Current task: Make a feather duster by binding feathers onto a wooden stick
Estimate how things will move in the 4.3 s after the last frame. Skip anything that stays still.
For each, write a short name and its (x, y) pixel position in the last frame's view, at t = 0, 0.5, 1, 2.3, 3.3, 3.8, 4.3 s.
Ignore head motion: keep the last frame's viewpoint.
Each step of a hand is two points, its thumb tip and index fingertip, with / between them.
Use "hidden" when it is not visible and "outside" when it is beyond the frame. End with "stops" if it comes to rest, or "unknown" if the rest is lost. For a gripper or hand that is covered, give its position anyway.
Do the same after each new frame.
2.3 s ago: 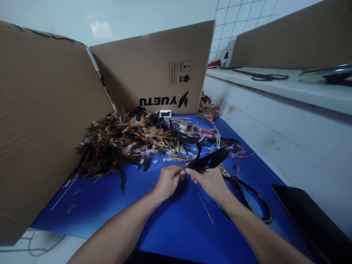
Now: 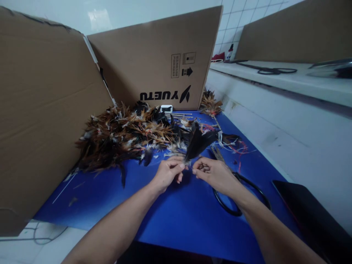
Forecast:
bunch of black feathers: (196, 144) (200, 148) (198, 147) (223, 163) (246, 207) (197, 143) (193, 141)
left hand: (187, 164)/(188, 171) (190, 167)/(188, 175) (186, 165)/(186, 172) (189, 171)/(192, 176) (194, 187)/(200, 192) (181, 162)/(184, 168) (177, 160)/(180, 164)

